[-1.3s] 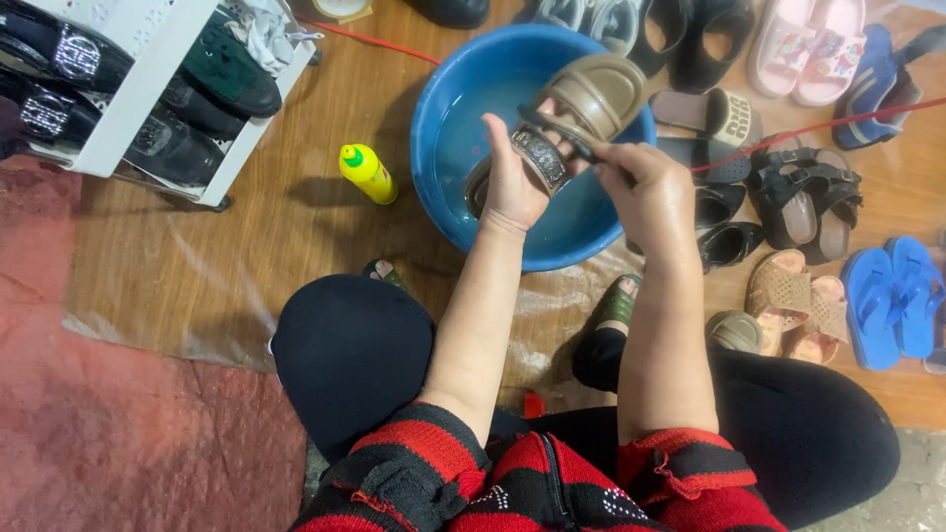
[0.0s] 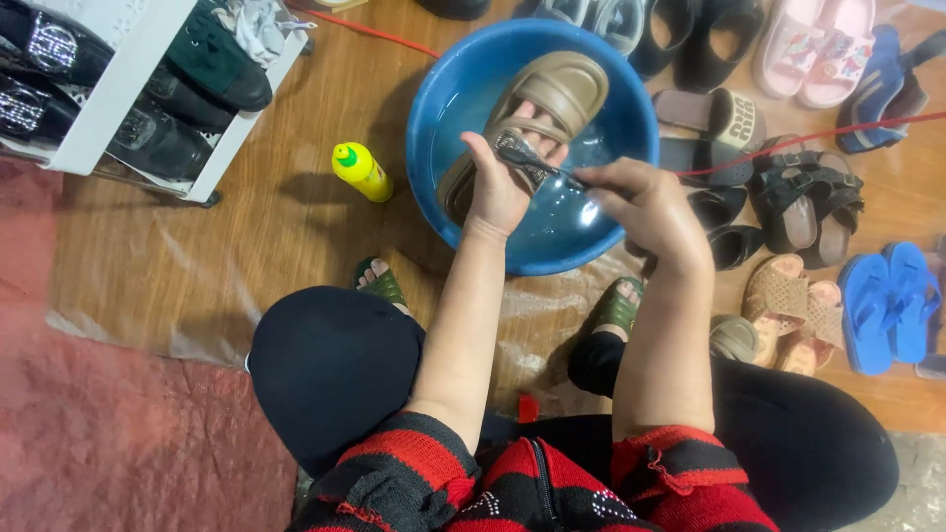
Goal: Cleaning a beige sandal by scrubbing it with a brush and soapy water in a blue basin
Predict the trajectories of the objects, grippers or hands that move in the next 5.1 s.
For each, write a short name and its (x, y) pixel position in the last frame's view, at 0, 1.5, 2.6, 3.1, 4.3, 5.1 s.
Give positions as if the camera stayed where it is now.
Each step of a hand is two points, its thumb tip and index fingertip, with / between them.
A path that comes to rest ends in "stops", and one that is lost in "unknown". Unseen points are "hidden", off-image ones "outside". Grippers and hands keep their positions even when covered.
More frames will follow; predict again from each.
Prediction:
black toothbrush: (553, 168) (550, 160) (551, 164) (554, 152) (544, 166) (593, 130)
left hand: (456, 137)/(534, 98) (436, 139)/(530, 93) (448, 134)/(540, 93) (478, 148)/(558, 103) (586, 184)/(586, 127) (582, 179)/(581, 126)
right hand: (585, 200)/(579, 176) (591, 186)/(585, 165) (593, 189)/(583, 169) (591, 176)/(581, 159) (591, 188)/(578, 168) (622, 162)/(617, 142)

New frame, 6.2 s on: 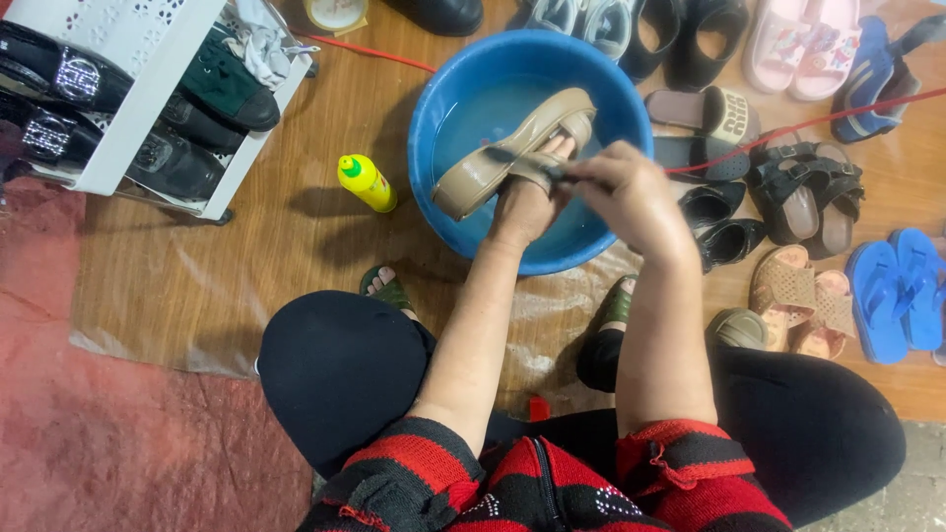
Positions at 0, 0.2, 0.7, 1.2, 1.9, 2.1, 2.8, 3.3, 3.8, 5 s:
black toothbrush: (540, 167) (594, 131) (577, 143) (598, 153) (510, 187) (497, 199) (564, 153) (629, 115) (638, 123) (580, 131)
left hand: (571, 182)/(574, 138) (580, 179)/(578, 132) (573, 175)/(570, 132) (576, 173)/(572, 128) (579, 157)/(569, 121) (575, 168)/(570, 129) (571, 176)/(575, 126) (582, 178)/(587, 127) (573, 170)/(575, 127) (579, 171)/(562, 122)
right hand: (577, 188)/(567, 174) (624, 164)/(618, 141) (607, 167)/(600, 147) (612, 166)/(602, 145) (556, 202)/(541, 191) (542, 209)/(529, 198) (607, 179)/(598, 159) (657, 150)/(654, 129) (655, 147)/(651, 128) (626, 158)/(611, 139)

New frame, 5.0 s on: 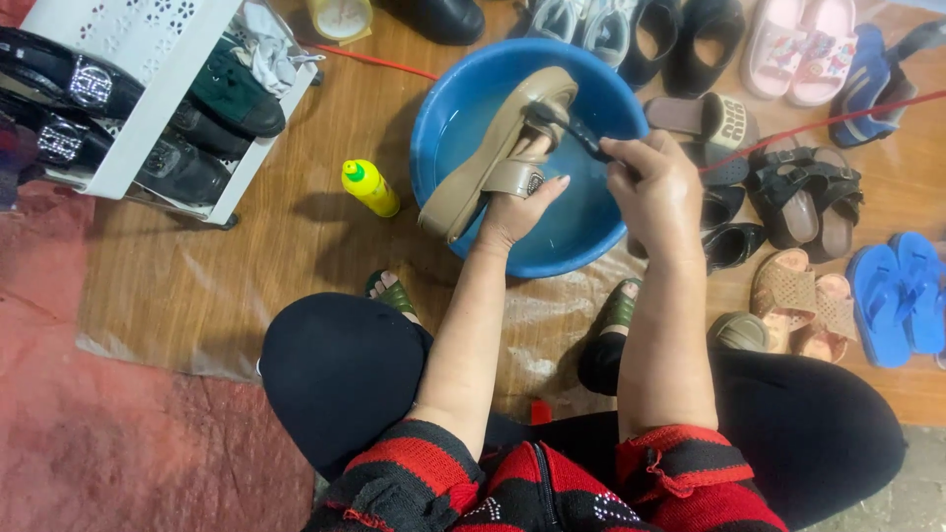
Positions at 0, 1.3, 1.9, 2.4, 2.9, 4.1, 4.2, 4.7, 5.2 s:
beige platform sandal: (500, 151) (518, 148) (520, 147) (528, 151) (516, 160) (481, 164) stops
black toothbrush: (576, 133) (590, 140) (569, 144) (603, 121) (590, 135) (562, 206) (556, 206) (569, 166) (589, 104)
left hand: (577, 173)/(559, 125) (445, 138)/(493, 114) (446, 145)/(494, 125) (462, 138)/(503, 125) (546, 166)/(541, 152) (555, 174)/(532, 146) (553, 175)/(529, 145) (560, 173)/(534, 144) (544, 167)/(527, 137)
right hand: (622, 159)/(606, 140) (612, 170)/(608, 147) (581, 176)/(580, 154) (617, 157)/(613, 138) (625, 166)/(615, 146) (575, 218)/(572, 215) (571, 216)/(568, 214) (556, 214)/(554, 208) (611, 151)/(606, 121)

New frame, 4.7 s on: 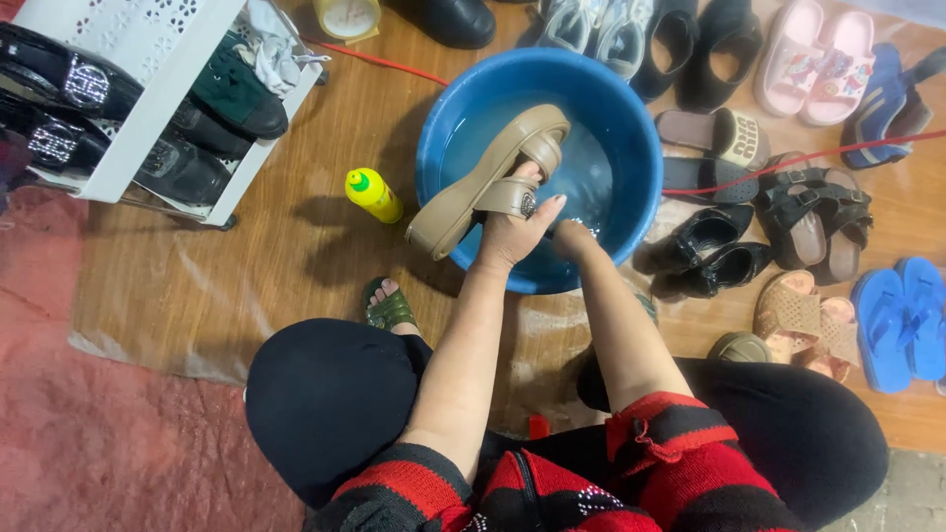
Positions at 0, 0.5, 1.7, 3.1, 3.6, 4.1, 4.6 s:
beige platform sandal: (491, 177) (485, 178) (493, 182) (500, 174) (486, 181) (509, 181) (524, 173)
black toothbrush: (578, 181) (603, 122) (539, 197) (546, 179) (546, 220) (542, 214) (598, 150)
left hand: (571, 194)/(546, 162) (554, 186)/(538, 154) (549, 191)/(550, 152) (557, 189)/(559, 150) (540, 179)/(530, 147) (562, 186)/(565, 140) (583, 191)/(579, 146)
right hand: (561, 225)/(559, 219) (624, 171)/(620, 141) (589, 217)/(566, 198) (589, 204)/(573, 187) (567, 229)/(556, 228) (595, 230)/(577, 212) (633, 184)/(621, 158)

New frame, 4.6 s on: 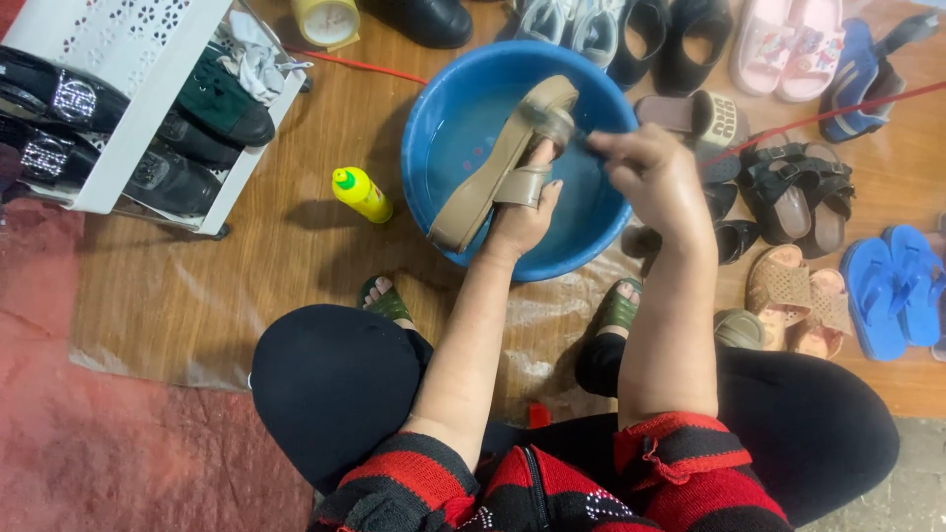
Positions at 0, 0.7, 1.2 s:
black toothbrush: (573, 134) (604, 111) (579, 141)
right hand: (609, 165)/(596, 140) (632, 150)/(622, 124) (620, 166)/(602, 142)

